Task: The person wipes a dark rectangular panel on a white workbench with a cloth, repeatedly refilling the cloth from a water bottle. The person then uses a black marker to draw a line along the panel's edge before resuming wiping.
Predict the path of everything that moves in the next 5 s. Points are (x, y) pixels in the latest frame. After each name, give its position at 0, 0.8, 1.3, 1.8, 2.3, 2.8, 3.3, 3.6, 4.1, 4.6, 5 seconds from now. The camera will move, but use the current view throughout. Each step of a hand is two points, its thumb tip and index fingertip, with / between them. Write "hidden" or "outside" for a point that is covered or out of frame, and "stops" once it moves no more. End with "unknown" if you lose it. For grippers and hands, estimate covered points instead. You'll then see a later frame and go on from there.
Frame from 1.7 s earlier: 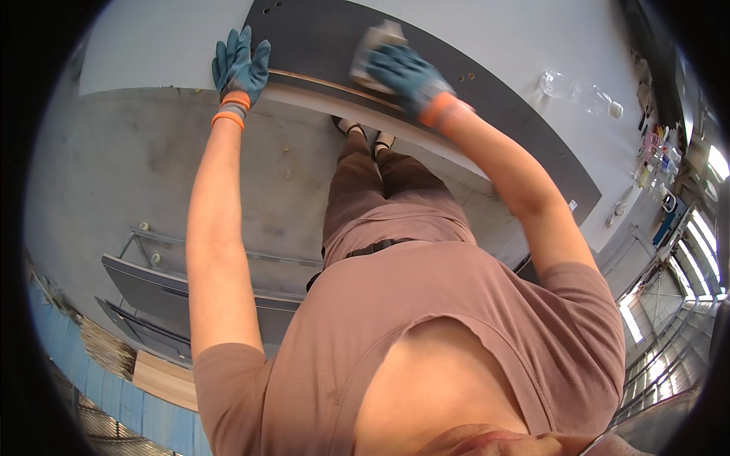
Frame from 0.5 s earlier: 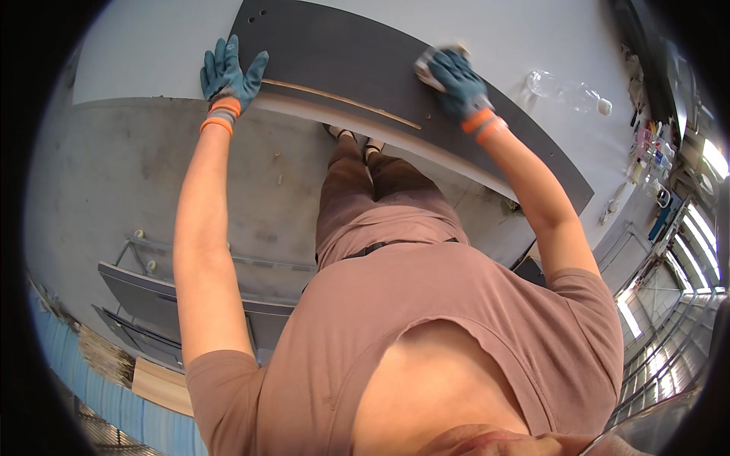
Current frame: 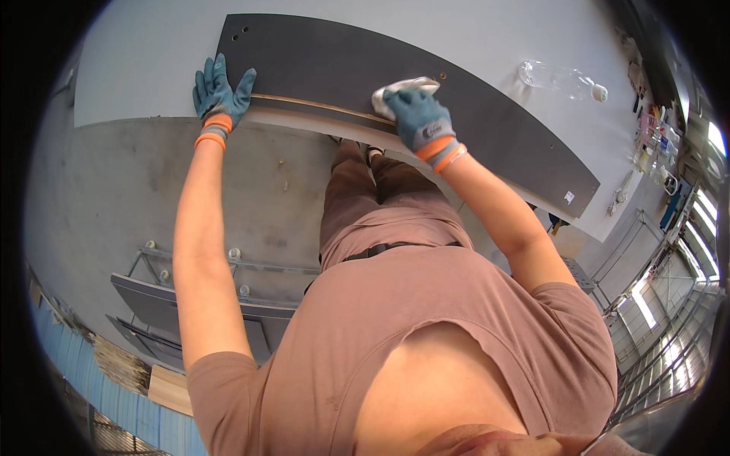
off-white cloth: (401, 95) (388, 79) (509, 117) (392, 115) (413, 114) (512, 166) (472, 136) (540, 181) (338, 52) (469, 85) (439, 61)
right hand: (400, 114)/(388, 96) (392, 89)/(382, 80) (506, 114)/(500, 122) (387, 131)/(392, 115) (399, 124)/(411, 120) (503, 163)/(499, 163) (462, 143)/(467, 140) (532, 178)/(531, 181) (338, 62)/(338, 56) (463, 92)/(465, 85) (442, 73)/(438, 59)

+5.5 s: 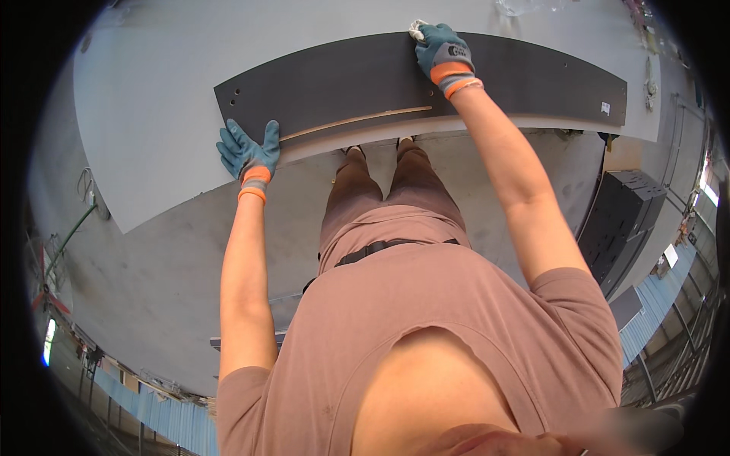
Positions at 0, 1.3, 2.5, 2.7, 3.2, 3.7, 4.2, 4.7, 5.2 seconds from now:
off-white cloth: (419, 30) (469, 50) (444, 42) (450, 39) (456, 60) (534, 61) (547, 70) (490, 62) (431, 84)
clear plastic bottle with white cap: (522, 5) (522, 5) (522, 5) (522, 5) (522, 5) (522, 5) outside (462, 104) (399, 139)
left hand: (276, 125)/(227, 121) (273, 130)/(225, 126) (270, 128)/(225, 122) (282, 95)/(242, 88) (448, 45)/(447, 43) (516, 36)/outside (540, 17)/outside (483, 105)/(460, 99) (425, 119)/(413, 137)
right hand: (421, 36)/(416, 29) (438, 62)/(447, 43) (433, 74)/(443, 40) (424, 92)/(428, 50) (470, 49)/(451, 48) (536, 60)/(534, 50) (560, 68)/(549, 57) (509, 59)/(486, 53) (448, 79)/(426, 78)

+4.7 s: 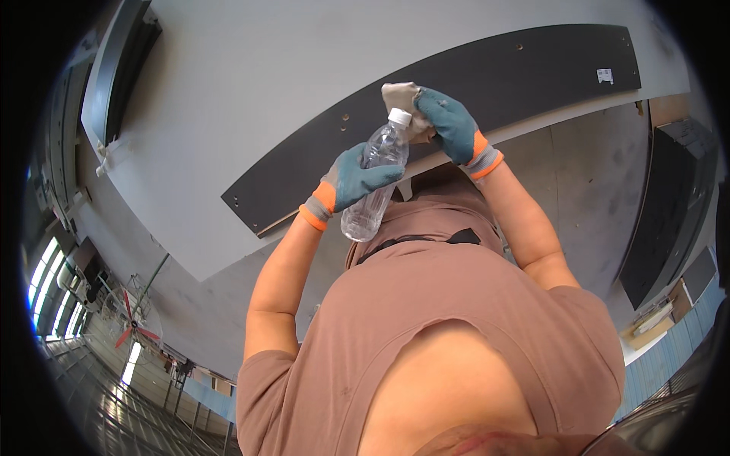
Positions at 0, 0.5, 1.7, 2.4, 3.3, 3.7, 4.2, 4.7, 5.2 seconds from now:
off-white cloth: (406, 105) (359, 154) (414, 59) (518, 46) (365, 109) (331, 144) (317, 142) (264, 156) (244, 173)
clear plastic bottle with white cap: (376, 177) (327, 229) (224, 127) stops
left hand: (397, 170)/(388, 159) (345, 206)/(353, 212) (255, 109)/(228, 100) (274, 190)/(244, 181) stops
right hand: (421, 95)/(405, 91) (367, 147)/(357, 145) (405, 69)/(407, 61) (510, 50)/(520, 48) (356, 123)/(364, 115) (344, 149)/(332, 143) (333, 147)/(324, 138) (276, 163)/(269, 153) (253, 183)/(248, 178)

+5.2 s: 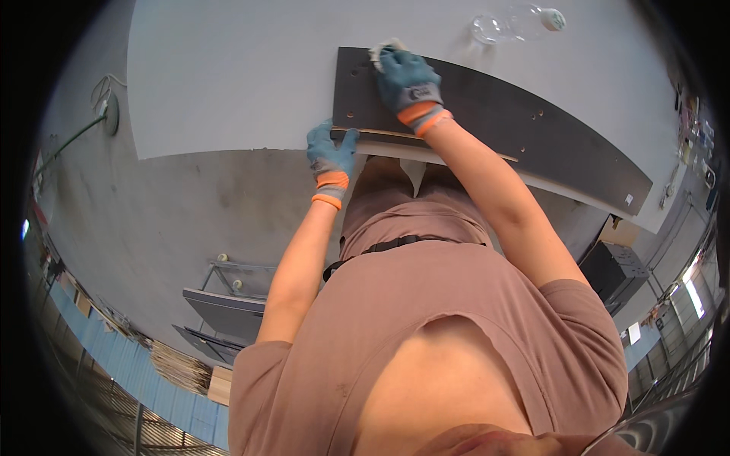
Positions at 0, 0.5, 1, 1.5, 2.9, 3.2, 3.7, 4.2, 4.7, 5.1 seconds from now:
long dark grey panel: (519, 128) (519, 128) (519, 128) (519, 128) (521, 131) (527, 151) (521, 159) (509, 155) (534, 154) (545, 159)
off-white cloth: (387, 54) (463, 54) (311, 27) (324, 216) (602, 119) (558, 84) (322, 37) (286, 186) (254, 174) (323, 42)
left hand: (353, 131)/(331, 121) (344, 147)/(324, 134) (322, 147)/(313, 138) (228, 192)/(214, 186) (340, 114)/(303, 120) (355, 147)/(328, 154) (381, 150)/(391, 154) (326, 183)/(331, 172) (308, 215)/(298, 213) (350, 154)/(366, 150)
right hand: (386, 72)/(386, 62) (462, 58)/(464, 54) (319, 37)/(322, 30) (321, 211)/(316, 208) (603, 117)/(602, 112) (561, 89)/(561, 85) (317, 53)/(320, 50) (283, 181)/(281, 176) (268, 181)/(254, 176) (385, 85)/(380, 60)

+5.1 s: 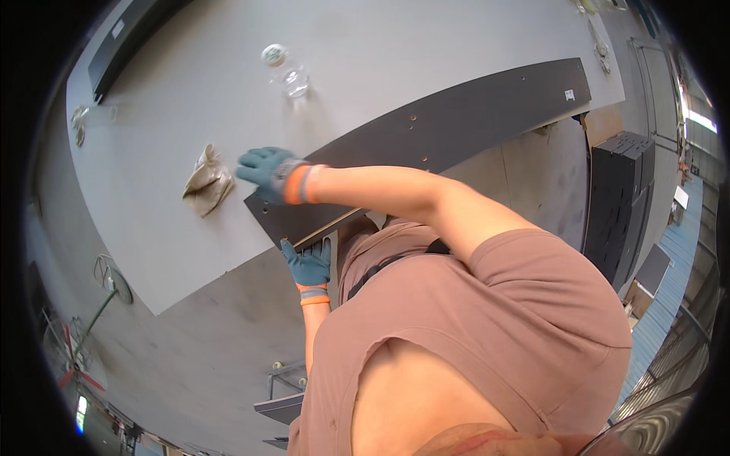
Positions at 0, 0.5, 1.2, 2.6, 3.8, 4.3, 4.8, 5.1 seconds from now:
long dark grey panel: (419, 140) (427, 144) (469, 134) (455, 119) (385, 147) stops
off-white cloth: (208, 182) (208, 182) (208, 182) (208, 182) (213, 174) (246, 195) (360, 180) (494, 114)
left hand: (285, 244)/(299, 232) (286, 251)/(291, 248) (254, 215)/(222, 228) (422, 102)/(400, 101) (206, 204)/(190, 189) (244, 199)/(238, 193) (346, 162)/(341, 153) (313, 168)/(295, 163)
right hand: (261, 186)/(243, 173) (504, 144)/(498, 120) (496, 132)/(494, 129) (485, 109)/(497, 91) (412, 153)/(410, 132) (307, 228)/(285, 201) (352, 186)/(351, 156) (486, 104)/(492, 90)

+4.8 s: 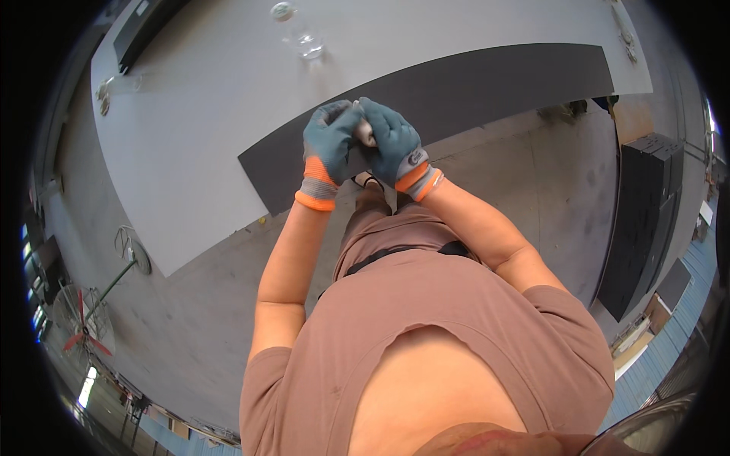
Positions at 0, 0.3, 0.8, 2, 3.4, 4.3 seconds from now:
off-white cloth: (364, 125) (509, 73) (454, 48) (273, 192) (272, 186) (281, 204)
left hand: (353, 113)/(351, 106) (325, 125)/(308, 122) (277, 204)/(258, 209) (289, 199)/(277, 194) (251, 228)/(289, 198) (252, 222)/(287, 200)
right hand: (361, 139)/(358, 107) (502, 67)/(507, 53) (443, 62)/(447, 55) (278, 197)/(257, 191) (301, 171)/(276, 171) (291, 214)/(273, 208)

